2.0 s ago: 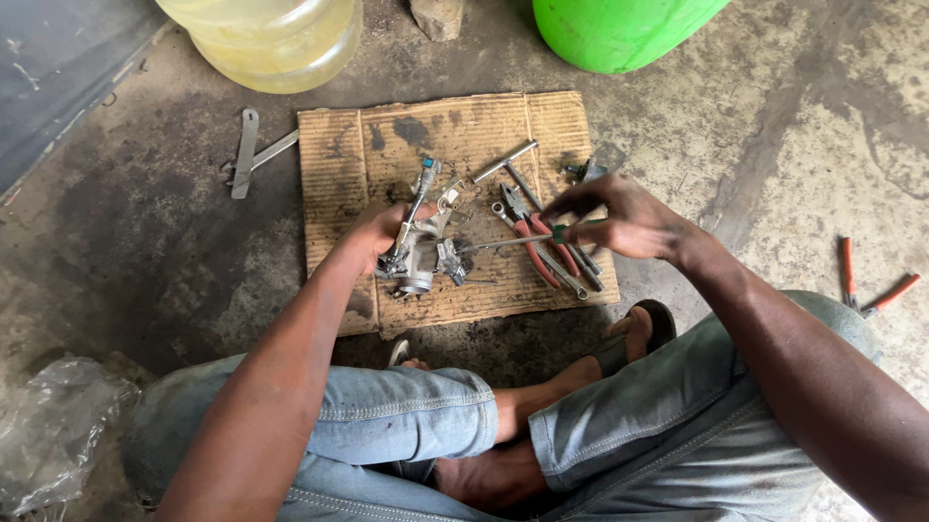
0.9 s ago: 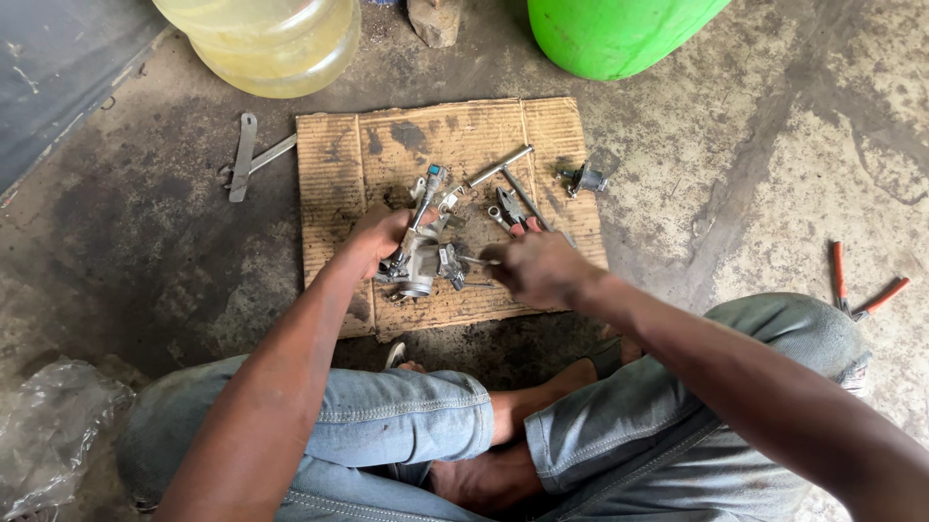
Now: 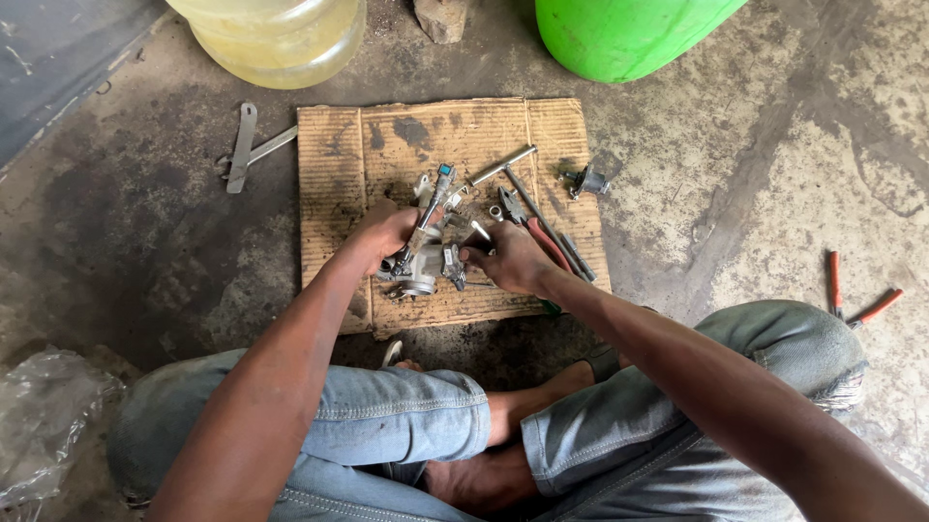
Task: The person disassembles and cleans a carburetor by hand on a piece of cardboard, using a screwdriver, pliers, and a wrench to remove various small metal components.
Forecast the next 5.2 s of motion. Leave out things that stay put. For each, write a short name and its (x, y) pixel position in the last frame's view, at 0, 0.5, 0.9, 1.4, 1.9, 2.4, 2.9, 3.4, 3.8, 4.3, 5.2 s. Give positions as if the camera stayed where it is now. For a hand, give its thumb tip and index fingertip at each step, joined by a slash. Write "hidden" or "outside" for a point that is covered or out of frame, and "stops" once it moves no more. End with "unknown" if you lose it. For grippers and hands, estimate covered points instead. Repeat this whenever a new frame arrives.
green-handled screwdriver: (520, 271) (545, 257) (610, 212) (499, 279) (494, 276) (490, 278) (493, 274) (493, 272) (495, 271) (496, 273) (552, 269)
small black sensor with metal bracket: (453, 265) (454, 265) (456, 266) (452, 260) (456, 265) (458, 264) (461, 260) (460, 259) (460, 258) (462, 258) (523, 226)
small metal screw: (462, 249) (490, 234) (567, 187) (553, 186) (553, 186) (553, 186) (553, 186) (553, 186) (553, 186) (553, 186) hidden
left hand: (440, 220)/(414, 244) (440, 219)/(417, 241) (442, 222)/(417, 244) (436, 218)/(411, 241) (437, 228)/(415, 243) (440, 226)/(424, 236) (441, 221)/(426, 233) (445, 219)/(433, 231) stops
right hand: (460, 256)/(465, 263) (488, 223)/(488, 236) (570, 183)/(577, 198) (434, 274)/(451, 239) (439, 260)/(449, 233) (444, 258)/(456, 241) (445, 251)/(448, 229) (449, 250)/(452, 229) (447, 247)/(449, 224) (451, 245)/(457, 232) (529, 198)/(519, 217)

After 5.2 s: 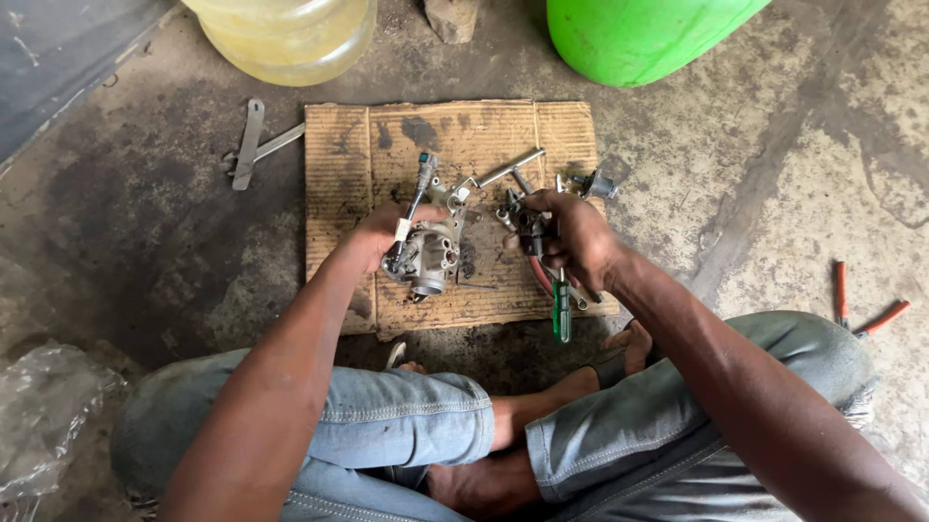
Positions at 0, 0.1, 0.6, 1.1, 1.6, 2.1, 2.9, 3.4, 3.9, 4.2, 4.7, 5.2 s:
metal carburetor body with hose and blue connector: (427, 245) (425, 245) (423, 244) (423, 244) (424, 243) (436, 238) (426, 197) (438, 225) (417, 203) (420, 205) (430, 206) (437, 218)
green-handled screwdriver: (560, 273) (566, 270) (612, 246) (647, 213) (632, 215) (612, 223) (609, 239) (606, 270) (614, 276) stops
small black sensor with metal bracket: (531, 228) (534, 225) (573, 201) (588, 178) (561, 163) stops
thin L-shaped hex key: (476, 286) (476, 286) (476, 286) (476, 286) (476, 286) (476, 286) (476, 286) (476, 286) (478, 286) (489, 258) (508, 208) (518, 191)
left hand: (445, 216)/(441, 230) (445, 216)/(441, 229) (443, 213)/(440, 229) (440, 211)/(439, 229) (443, 212)/(440, 230) (438, 207)/(434, 213) (429, 175)/(417, 181) (443, 199)/(437, 208) (413, 171)/(417, 174) (417, 173)/(425, 179) (428, 175)/(434, 179) (437, 183)/(440, 191)
right hand: (538, 200)/(527, 219) (542, 197)/(533, 213) (572, 171)/(558, 198) (589, 154)/(604, 172) (605, 147)/(605, 150) (548, 220)/(557, 210) (563, 220)/(568, 205) (575, 245)/(573, 245) (491, 280)/(496, 284) (495, 285)/(500, 288) (516, 219)/(499, 216) (522, 199)/(510, 187)

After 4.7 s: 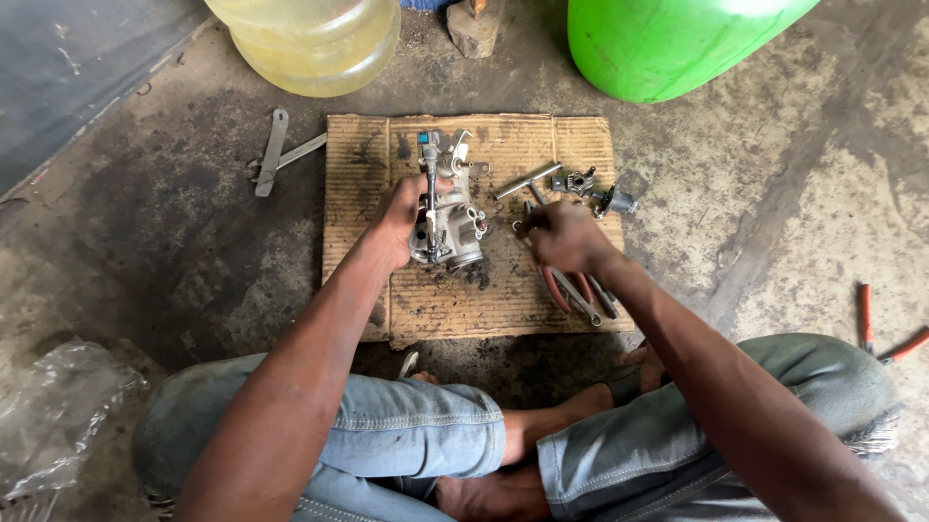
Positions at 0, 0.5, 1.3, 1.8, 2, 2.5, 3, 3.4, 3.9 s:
metal carburetor body with hose and blue connector: (449, 218) (455, 229) (476, 250) (478, 254) stops
thin L-shaped hex key: (525, 220) (536, 204) (514, 183) (518, 184) (521, 184) (528, 185) (527, 192) hidden hidden
left hand: (447, 188)/(452, 191) (456, 196)/(459, 203) (476, 214)/(482, 225) (478, 220)/(489, 226) (484, 223)/(489, 232) (494, 230)/(492, 237) (495, 234)/(498, 241) (491, 235)/(498, 239) (488, 231)/(482, 247)
right hand: (533, 231)/(516, 228) (539, 212)/(528, 200) (514, 190)/(522, 178) (516, 189)/(528, 176) (518, 189)/(531, 179) (522, 194)/(537, 183) (524, 202)/(539, 187) (524, 211)/(540, 196) (512, 221)/(511, 186)

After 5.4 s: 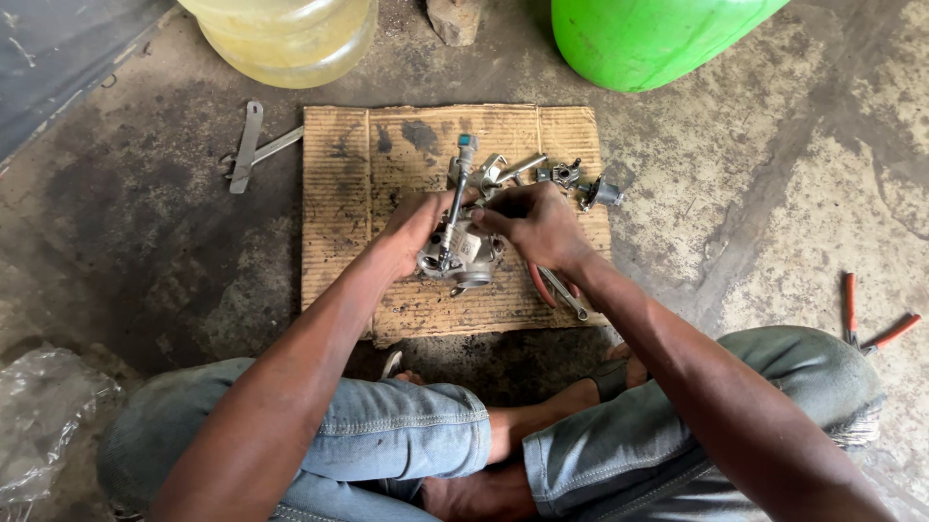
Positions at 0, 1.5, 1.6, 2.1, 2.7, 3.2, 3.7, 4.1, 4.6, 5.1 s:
thin L-shaped hex key: (473, 209) (483, 202) (483, 202) (482, 211) (478, 201) (485, 195) (488, 208) (482, 197) (487, 189) (479, 198)
left hand: (466, 198)/(452, 225) (461, 198)/(464, 206) (461, 197)/(463, 209) (464, 201)/(473, 212) (459, 202)/(443, 212) (454, 202)/(459, 209) (472, 204)/(491, 212) (459, 197)/(470, 213) (462, 195)/(482, 206) (459, 197)/(471, 216)
right hand: (482, 222)/(481, 218) (511, 192)/(519, 196) (509, 193)/(517, 197) (505, 198)/(510, 200) (497, 189)/(493, 178) (510, 189)/(507, 152) (518, 166)/(505, 183) (505, 198)/(497, 200) (518, 178)/(503, 160) (498, 197)/(492, 189)

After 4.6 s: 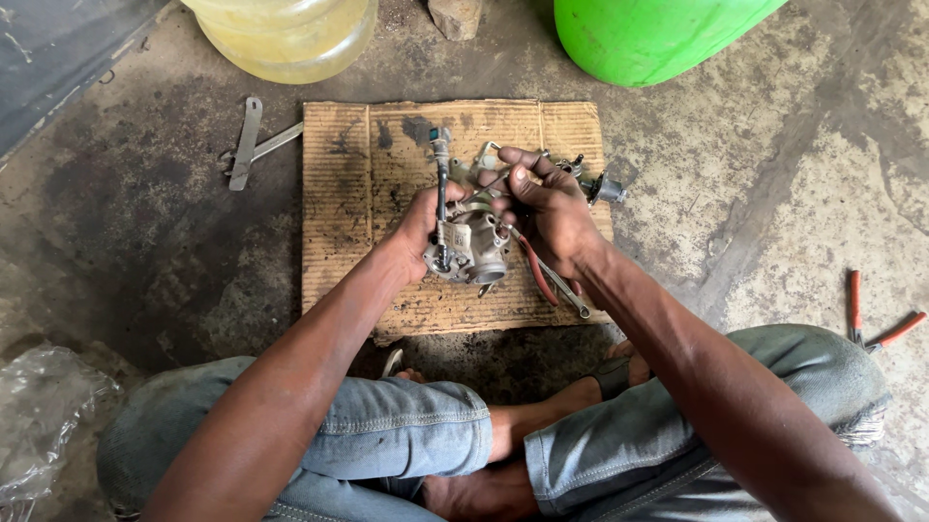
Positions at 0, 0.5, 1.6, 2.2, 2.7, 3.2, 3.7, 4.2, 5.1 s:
thin L-shaped hex key: (486, 187) (478, 197) (484, 203) (486, 197) (486, 207) (488, 212) (487, 208) (495, 208) (494, 200)
left hand: (461, 194)/(482, 204) (458, 195)/(470, 214) (470, 200)/(483, 213) (461, 197)/(465, 212) (468, 199)/(458, 212) (459, 207)/(468, 220) (458, 197)/(447, 203) (459, 209)/(463, 202) (464, 219)/(463, 219)
right hand: (518, 176)/(503, 158) (498, 195)/(491, 188) (506, 174)/(505, 177) (502, 183)/(484, 172) (512, 204)/(504, 195) (507, 202)/(504, 188) (514, 204)/(502, 193) (518, 185)/(512, 202) (518, 209)/(509, 199)

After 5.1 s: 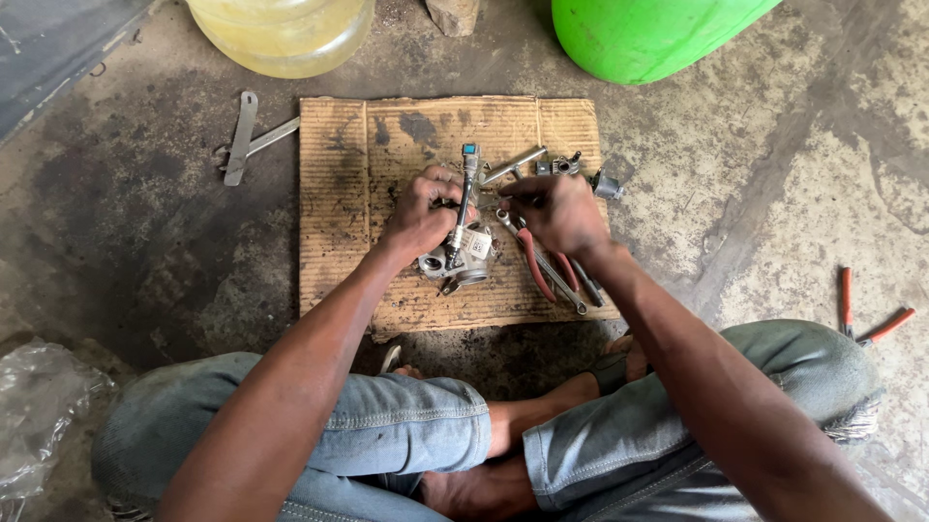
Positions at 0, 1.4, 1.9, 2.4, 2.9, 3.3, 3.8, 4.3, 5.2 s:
right hand: (515, 205)/(505, 195) (502, 198)/(506, 194) (515, 195)/(509, 197) (501, 197)/(497, 222) (512, 188)/(510, 228) (509, 192)/(506, 196) (525, 208)/(502, 198) (511, 195)/(507, 210) (512, 206)/(506, 210)

